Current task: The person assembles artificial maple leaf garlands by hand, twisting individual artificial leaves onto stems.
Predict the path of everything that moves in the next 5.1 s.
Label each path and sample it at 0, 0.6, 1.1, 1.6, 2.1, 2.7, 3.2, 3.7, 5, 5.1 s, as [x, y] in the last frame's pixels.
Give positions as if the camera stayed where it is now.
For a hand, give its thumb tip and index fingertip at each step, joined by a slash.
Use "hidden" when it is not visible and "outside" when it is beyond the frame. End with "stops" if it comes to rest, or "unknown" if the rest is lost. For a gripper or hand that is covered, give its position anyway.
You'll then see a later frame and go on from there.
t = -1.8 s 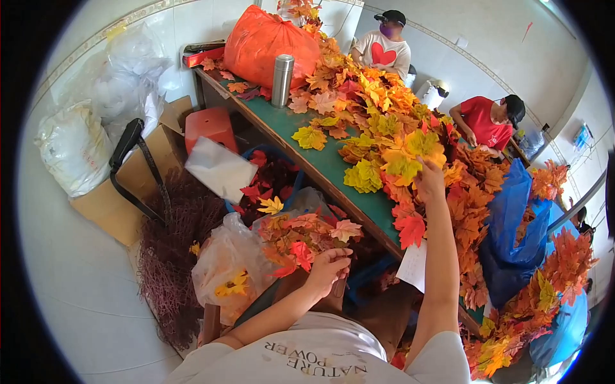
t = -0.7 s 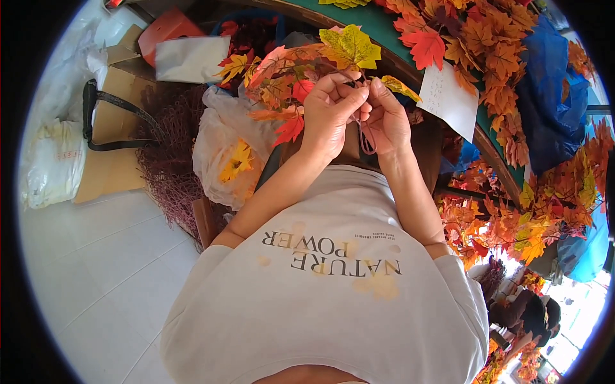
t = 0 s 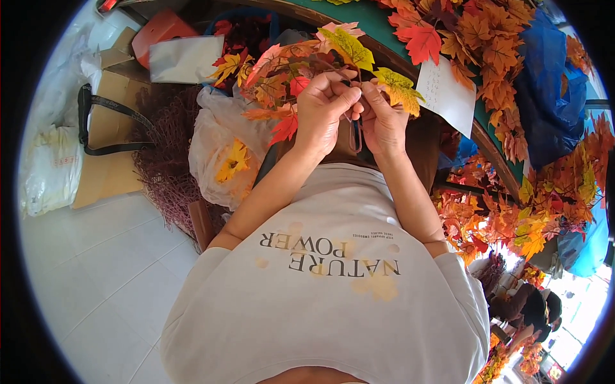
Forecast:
artificial maple leaf garland: [283, 82] [283, 78] [280, 80] [280, 81] [281, 82] [257, 73] [278, 72] [260, 74] [261, 65] [262, 65]
yellow-green leaf sprig: [370, 65] [383, 74] [384, 79] [383, 83] [389, 88] [330, 29] [334, 43] [284, 49] [305, 55] [306, 55]
left hand: [356, 89]/[352, 76] [356, 89]/[352, 76] [355, 88]/[353, 75] [353, 92]/[351, 81] [355, 92]/[354, 81] [323, 61]/[320, 55] [339, 86]/[346, 83] [322, 71]/[324, 69] [333, 84]/[331, 74] [333, 84]/[331, 74]
right hand: [370, 84]/[369, 82] [366, 91]/[371, 83] [368, 93]/[371, 86] [363, 94]/[364, 86] [366, 94]/[370, 86] [331, 110]/[330, 101] [350, 107]/[347, 103] [352, 111]/[358, 95] outside outside

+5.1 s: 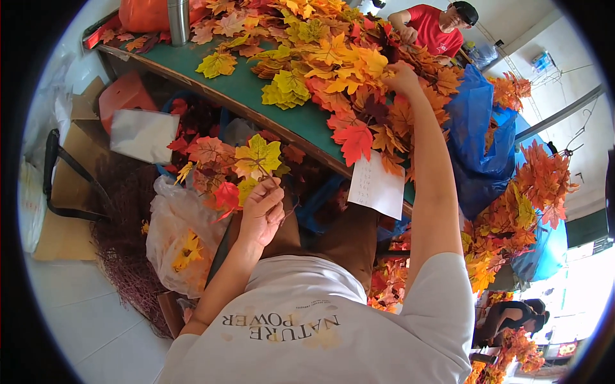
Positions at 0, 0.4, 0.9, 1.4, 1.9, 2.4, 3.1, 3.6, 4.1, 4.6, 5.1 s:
artificial maple leaf garland: [219, 171] [224, 173] [228, 175] [229, 173] [232, 174] [230, 177] [221, 178] stops
yellow-green leaf sprig: [257, 163] [260, 167] [265, 169] [266, 167] [270, 166] [269, 167] [258, 175] [260, 168] [261, 170] [269, 168] [266, 168]
golden yellow leaf sprig: [370, 65] [407, 70] [387, 109] [390, 105] [399, 82] [451, 67] [329, 172] [322, 181] [321, 181] [330, 182] [326, 185]
left hand: [280, 191]/[278, 182] [283, 194]/[281, 183] [287, 197]/[285, 188] [288, 196]/[287, 188] [290, 196]/[289, 188] [291, 198]/[290, 188] [306, 202]/[295, 173] [306, 203]/[294, 172] [305, 203]/[294, 173] [307, 204]/[303, 178] [303, 201]/[299, 181]
right hand: [388, 74]/[391, 68] [408, 86]/[412, 81] [413, 99]/[409, 95] [413, 92]/[408, 89] [423, 80]/[422, 76] [449, 77]/[446, 74] [319, 187]/[315, 182] [318, 193]/[314, 189] [313, 197]/[312, 192] [315, 197]/[317, 188] [309, 202]/[309, 194]

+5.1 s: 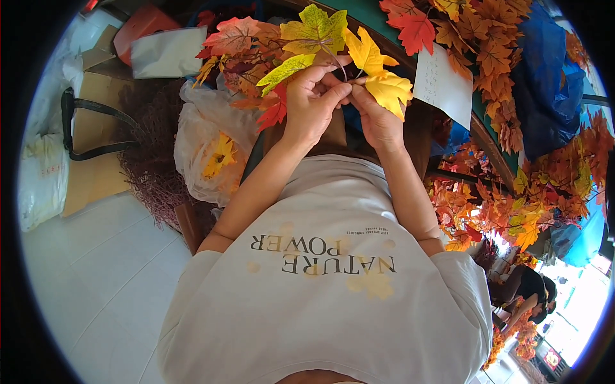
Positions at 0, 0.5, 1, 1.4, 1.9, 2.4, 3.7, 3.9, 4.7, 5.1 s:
artificial maple leaf garland: [248, 62] [235, 67] [260, 62] [251, 62] [277, 38] [265, 46] [261, 54] [261, 52] [263, 53] [258, 58]
yellow-green leaf sprig: [304, 46] [263, 58] [295, 62] [288, 41] [293, 40] [290, 51] [284, 58] [285, 56] [288, 58] [285, 62]
golden yellow leaf sprig: [380, 72] [353, 34] [341, 41] [286, 56] [282, 19] [295, 21] [297, 21] [300, 21] stops
left hand: [351, 86]/[346, 62] [318, 57]/[314, 46] [328, 86]/[335, 79] [322, 79]/[323, 77] [299, 65]/[301, 63] [313, 75]/[312, 68] [311, 71]/[313, 69] [311, 71]/[314, 68] [315, 72]/[317, 70] [317, 75]/[319, 72]
right hand: [358, 88]/[359, 79] [332, 96]/[332, 80] [342, 95]/[349, 69] [335, 92]/[342, 91] [456, 100]/[460, 95] [519, 119]/[525, 113] [442, 14]/outside [433, 10]/[423, 1] outside outside

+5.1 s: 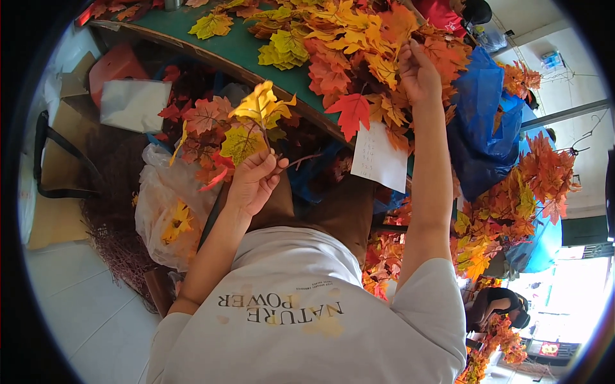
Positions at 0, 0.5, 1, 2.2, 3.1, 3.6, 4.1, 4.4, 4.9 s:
artificial maple leaf garland: [221, 136] [220, 142] [219, 146] [230, 131] [247, 136] [245, 141] [242, 139] stops
yellow-green leaf sprig: [244, 142] [240, 146] [240, 152] [235, 147] [226, 163] [227, 158] stops
golden yellow leaf sprig: [262, 105] [258, 95] [255, 106] [258, 84] [261, 104] [268, 109] stops
orange leaf sprig: [415, 36] [312, 123] [304, 127] [288, 122] [286, 134] [287, 147] [289, 145] [286, 143] [290, 140]
left hand: [271, 155]/[273, 153] [282, 153]/[280, 149] [285, 157]/[282, 154] [267, 139]/[272, 131] [269, 142]/[273, 144] [267, 144]/[273, 143] [269, 144]/[273, 144] [268, 143]/[272, 143] [274, 144]/[283, 138]
right hand: [418, 45]/[411, 41] [309, 144]/[308, 137] [303, 150]/[302, 146] [306, 155]/[296, 148] [329, 156]/[326, 147] [402, 115]/[400, 109] [388, 96]/[376, 81] [381, 91]/[373, 84] [394, 94]/[393, 81]

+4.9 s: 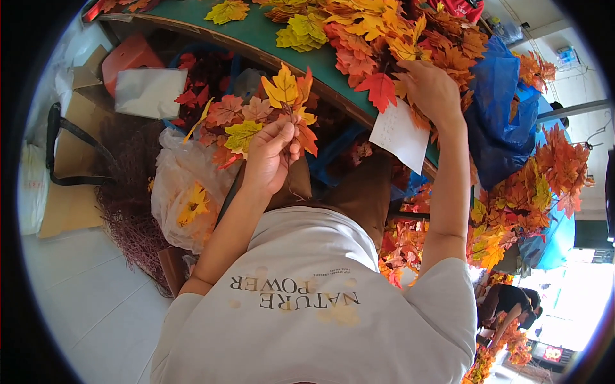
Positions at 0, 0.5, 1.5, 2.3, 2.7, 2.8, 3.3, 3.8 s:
artificial maple leaf garland: [255, 117] [267, 120] [265, 119] [259, 117] [256, 121] [255, 120] [244, 120] [247, 121]
yellow-green leaf sprig: [243, 135] [248, 137] [250, 138] [248, 139] [244, 143] [244, 142] [238, 142] [241, 151]
golden yellow leaf sprig: [282, 89] [289, 94] [292, 99] [289, 98] [283, 100] [282, 97] [258, 85] [254, 92]
orange leaf sprig: [306, 120] [306, 128] [309, 130] [308, 129] [306, 134] [311, 126] [293, 93] [293, 92]
red and maroon leaf sprig: [379, 88] [379, 88] [379, 88] [377, 84] [426, 38] [454, 50] [361, 103] [347, 113]
left hand: [290, 124]/[298, 118] [288, 127]/[295, 122] [291, 131]/[296, 126] [292, 130]/[298, 126] [294, 132]/[300, 129] [299, 131]/[305, 126] [311, 138]/[304, 114] [315, 145]/[310, 118]
right hand: [408, 75]/[406, 63] [493, 122]/[491, 116] [444, 88]/[444, 83] [396, 65]/[385, 56] [437, 49]/[436, 39] [452, 50]/[452, 45] [360, 118]/[356, 112] [336, 130]/[331, 127]

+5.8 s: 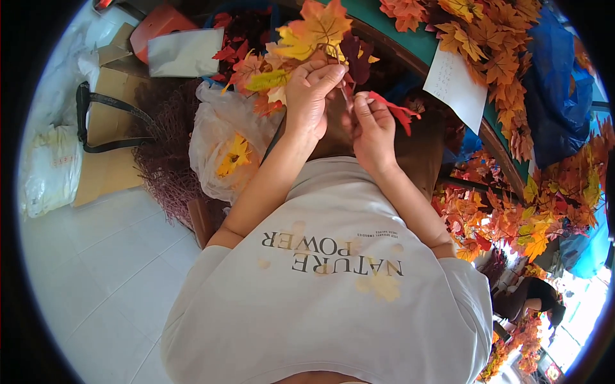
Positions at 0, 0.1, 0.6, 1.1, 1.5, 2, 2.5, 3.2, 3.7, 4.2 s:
artificial maple leaf garland: [288, 60] [292, 62] [279, 72] [295, 70] [298, 72] [296, 70] [296, 73] [286, 75] [285, 62] [297, 67]
yellow-green leaf sprig: [268, 81] [275, 94] [283, 116] [301, 116] [301, 114] [301, 113] [301, 114] [292, 123] [287, 101] hidden
golden yellow leaf sprig: [294, 43] [294, 56] [310, 39] [346, 51] [351, 53] [353, 51] [353, 50] [317, 51] [282, 65] [366, 58]
orange leaf sprig: [322, 24] [321, 30] [270, 49] [311, 44] [314, 44] [314, 43] [313, 44] [280, 63] [276, 45] [339, 49]
red and maroon leaf sprig: [375, 82] [391, 72] [429, 74] [418, 77] [416, 79] [415, 79] [416, 82] [380, 66] [353, 44] [294, 81]
left hand: [339, 66]/[326, 64] [347, 69]/[344, 66] [363, 73]/[372, 73] [389, 97]/[384, 76] [391, 100]/[387, 80] [392, 102]/[389, 82] [388, 100]/[385, 81] [351, 76]/[346, 69] [347, 81]/[348, 75] [331, 76]/[336, 73]
right hand: [354, 99]/[349, 101] [378, 92]/[372, 91] [412, 91]/[407, 87] [407, 95]/[401, 93] [405, 97]/[398, 95] [403, 97]/[396, 100] [399, 100]/[396, 95] [365, 106]/[367, 93] [367, 106]/[365, 93] [447, 11]/[444, 2]

